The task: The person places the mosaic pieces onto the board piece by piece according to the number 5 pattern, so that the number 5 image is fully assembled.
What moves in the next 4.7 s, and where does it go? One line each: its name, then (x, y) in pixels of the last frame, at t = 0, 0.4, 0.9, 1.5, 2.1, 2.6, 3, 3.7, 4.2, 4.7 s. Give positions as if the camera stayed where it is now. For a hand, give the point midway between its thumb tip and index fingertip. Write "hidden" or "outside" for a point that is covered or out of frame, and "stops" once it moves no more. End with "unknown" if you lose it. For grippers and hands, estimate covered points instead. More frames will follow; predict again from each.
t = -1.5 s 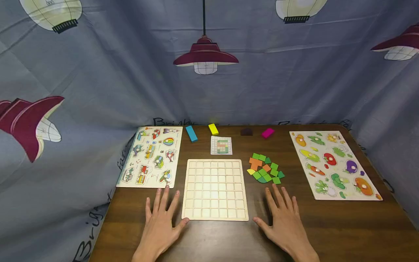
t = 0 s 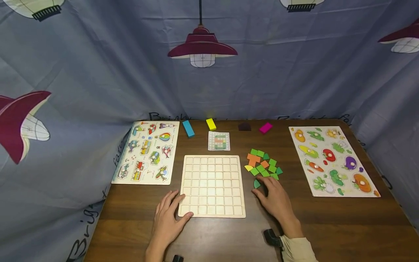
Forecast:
dark green quarter-circle tile: (257, 184) (256, 185) (254, 187) (235, 175) (203, 167) stops
left hand: (193, 205) (193, 205) (193, 205) (198, 205) (200, 204) stops
right hand: (259, 184) (259, 184) (258, 186) (239, 175) (206, 169) (206, 169) (209, 170) (269, 176) (271, 166) (271, 163)

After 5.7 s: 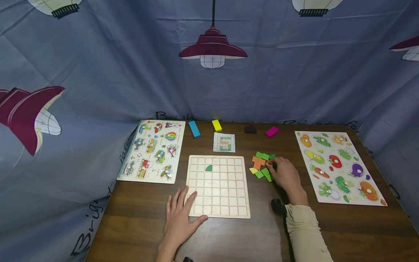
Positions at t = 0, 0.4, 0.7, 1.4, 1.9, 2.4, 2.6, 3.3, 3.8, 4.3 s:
orange square tile: (268, 163) (244, 170) (215, 176) (209, 176) stops
orange square tile: (262, 162) (262, 162) (262, 162) (262, 162) (262, 162) (261, 163) (263, 162) (263, 161) (258, 162) (214, 181)
right hand: (274, 166) (247, 170) (219, 177) (210, 179) (214, 180) (261, 165) (267, 165) (267, 165) (262, 163) (218, 184)

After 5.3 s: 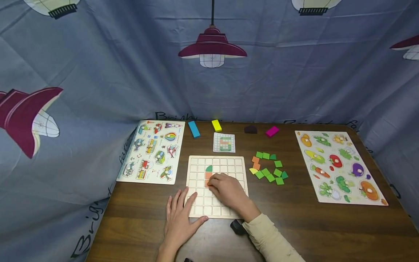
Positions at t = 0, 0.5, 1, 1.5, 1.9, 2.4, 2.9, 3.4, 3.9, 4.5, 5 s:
orange square tile: (256, 166) (256, 166) (260, 164) (264, 163) (265, 162) (265, 163) (265, 164) (220, 182) stops
right hand: (212, 188) (213, 187) (245, 174) (269, 166) (271, 165) (270, 166) (267, 166) (224, 184) (219, 186) (225, 185) (266, 163)

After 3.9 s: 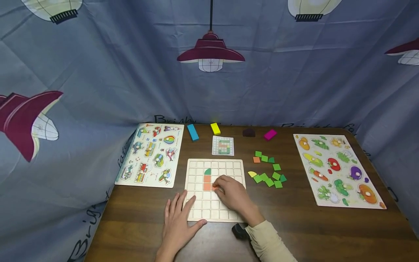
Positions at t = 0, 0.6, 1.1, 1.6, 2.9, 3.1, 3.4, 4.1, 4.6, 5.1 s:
orange square tile: (257, 159) (257, 159) (256, 159) (257, 165) (223, 186) stops
right hand: (218, 189) (223, 188) (264, 165) (261, 167) (226, 189) (226, 190) (226, 190) (255, 189) (282, 191) (286, 191)

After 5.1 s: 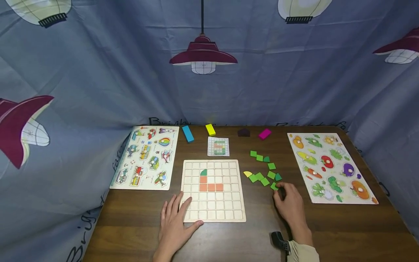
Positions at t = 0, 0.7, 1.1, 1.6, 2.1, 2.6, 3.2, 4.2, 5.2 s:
green square tile: (274, 186) (242, 177) (215, 171) (211, 172) stops
green square tile: (264, 182) (264, 182) (264, 182) (264, 182) (264, 182) (264, 182) (265, 182) hidden (218, 172)
right hand: (282, 190) (248, 180) (219, 173) (214, 174) (214, 174) (231, 174) (270, 184) (258, 180) (221, 173)

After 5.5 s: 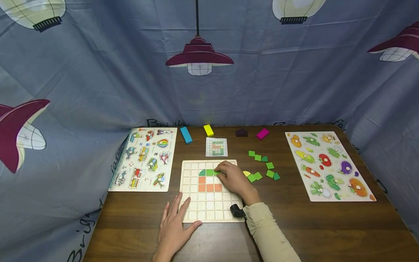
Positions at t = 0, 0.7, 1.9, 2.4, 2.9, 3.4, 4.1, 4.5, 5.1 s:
green square tile: (257, 175) (257, 175) (257, 176) (230, 172) (224, 172) stops
right hand: (219, 174) (233, 173) (262, 180) (234, 174) (228, 174) (226, 173) (248, 174) (249, 174) (246, 171)

